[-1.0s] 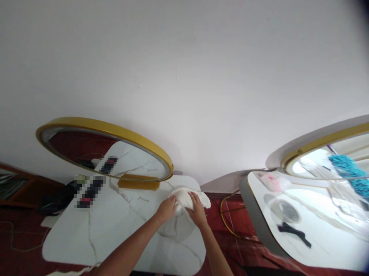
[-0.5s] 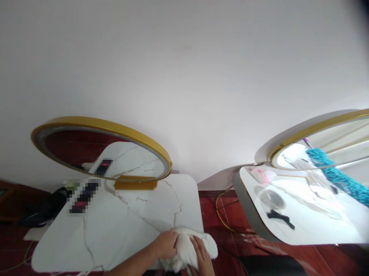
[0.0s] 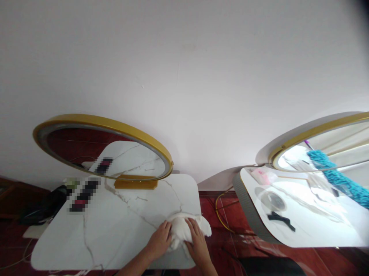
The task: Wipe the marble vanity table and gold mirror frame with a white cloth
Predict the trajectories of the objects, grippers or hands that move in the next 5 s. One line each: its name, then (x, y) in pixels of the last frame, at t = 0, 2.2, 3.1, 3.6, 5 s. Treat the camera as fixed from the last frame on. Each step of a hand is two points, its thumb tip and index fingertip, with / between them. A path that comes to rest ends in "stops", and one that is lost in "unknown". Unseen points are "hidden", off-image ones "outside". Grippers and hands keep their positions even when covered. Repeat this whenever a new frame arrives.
white cloth: (182, 229) (186, 241) (182, 205) (181, 184) (186, 229)
right hand: (190, 241)/(187, 221) (188, 254)/(192, 234) (182, 216)/(185, 200) (182, 191)/(184, 180) (189, 242)/(193, 223)

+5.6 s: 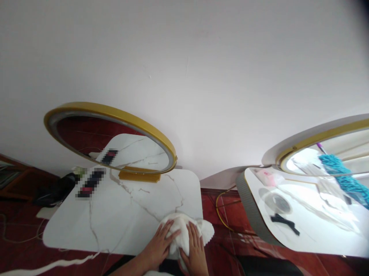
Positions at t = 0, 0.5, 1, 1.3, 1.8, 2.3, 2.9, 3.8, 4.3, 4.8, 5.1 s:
white cloth: (183, 233) (182, 201) (181, 178) (181, 174) (180, 180) (176, 193) (172, 233) (175, 197) (179, 178) (186, 179) (188, 187)
left hand: (168, 246)/(179, 232) (170, 212)/(178, 199) (171, 186)/(178, 175) (171, 181)/(177, 171) (169, 189)/(175, 177) (164, 203)/(172, 189) (156, 251)/(166, 229) (162, 210)/(171, 195) (168, 187)/(175, 176) (175, 188)/(183, 176) (178, 194)/(186, 183)
right hand: (183, 248)/(187, 226) (181, 211)/(185, 196) (180, 184)/(185, 174) (180, 180)/(184, 170) (179, 187)/(182, 175) (178, 200)/(180, 187) (174, 247)/(175, 223) (176, 207)/(179, 192) (178, 186)/(182, 174) (186, 186)/(190, 175) (190, 194)/(193, 182)

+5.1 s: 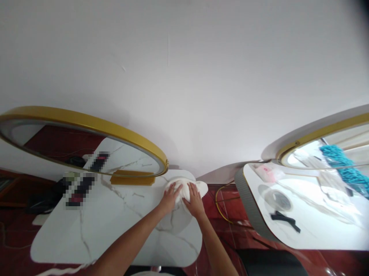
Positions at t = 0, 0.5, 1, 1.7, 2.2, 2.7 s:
white cloth: (183, 190) (184, 222) (180, 243) (177, 212) (178, 187) (178, 180)
left hand: (173, 199)/(181, 186) (169, 232)/(183, 217) (159, 256)/(177, 239) (162, 225)/(173, 209) (165, 200)/(174, 185) (167, 189)/(175, 176)
right hand: (185, 198)/(189, 184) (187, 234)/(191, 217) (181, 258)/(186, 236) (178, 223)/(182, 206) (178, 196)/(182, 183) unknown

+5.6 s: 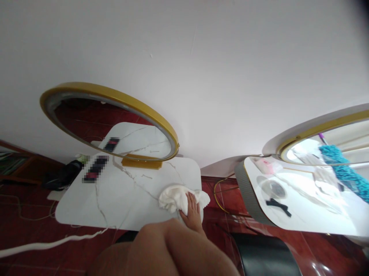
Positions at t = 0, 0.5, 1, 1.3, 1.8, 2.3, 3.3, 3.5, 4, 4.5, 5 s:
white cloth: (180, 199) (183, 187) (180, 169) (182, 164) (181, 173) (185, 208) (188, 168) (188, 165) (189, 174) (182, 211) (159, 210)
right hand: (183, 210)/(186, 194) (181, 197)/(186, 184) (180, 178)/(185, 166) (180, 170)/(184, 160) (181, 181)/(185, 169) (186, 221)/(191, 204) (187, 176)/(193, 165) (188, 172)/(193, 162) (190, 181)/(194, 170) (183, 220)/(190, 206) (159, 222)/(165, 204)

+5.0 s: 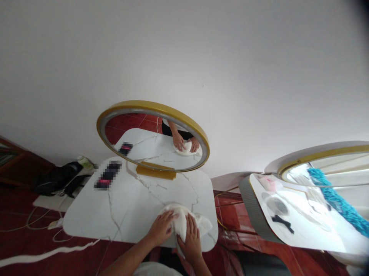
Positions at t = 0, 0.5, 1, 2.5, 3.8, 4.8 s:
white cloth: (182, 223) (145, 224) (149, 201) (146, 211) (150, 192) (147, 213)
left hand: (170, 230)/(178, 215) (132, 232)/(140, 217) (138, 208)/(145, 197) (136, 219)/(143, 206) (144, 197)/(150, 188) (120, 242)/(131, 227)
right hand: (180, 235)/(187, 216) (145, 243)/(151, 215) (153, 216)/(155, 197) (150, 225)/(154, 202) (152, 202)/(153, 189) (148, 232)/(149, 213)

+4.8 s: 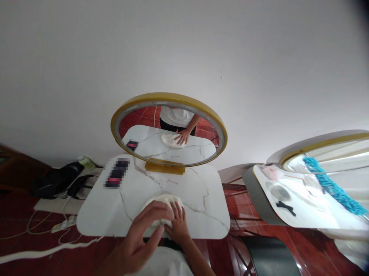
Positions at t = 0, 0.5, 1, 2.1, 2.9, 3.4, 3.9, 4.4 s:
white cloth: (164, 207) (161, 212) (158, 214) (156, 185) (152, 200) (146, 220) (163, 220) (169, 205)
right hand: (167, 225)/(166, 207) (167, 227)/(166, 209) (166, 227)/(167, 208) (160, 196)/(161, 181) (157, 214)/(157, 195) (151, 238)/(151, 214) (169, 236)/(168, 214) (177, 218)/(175, 200)

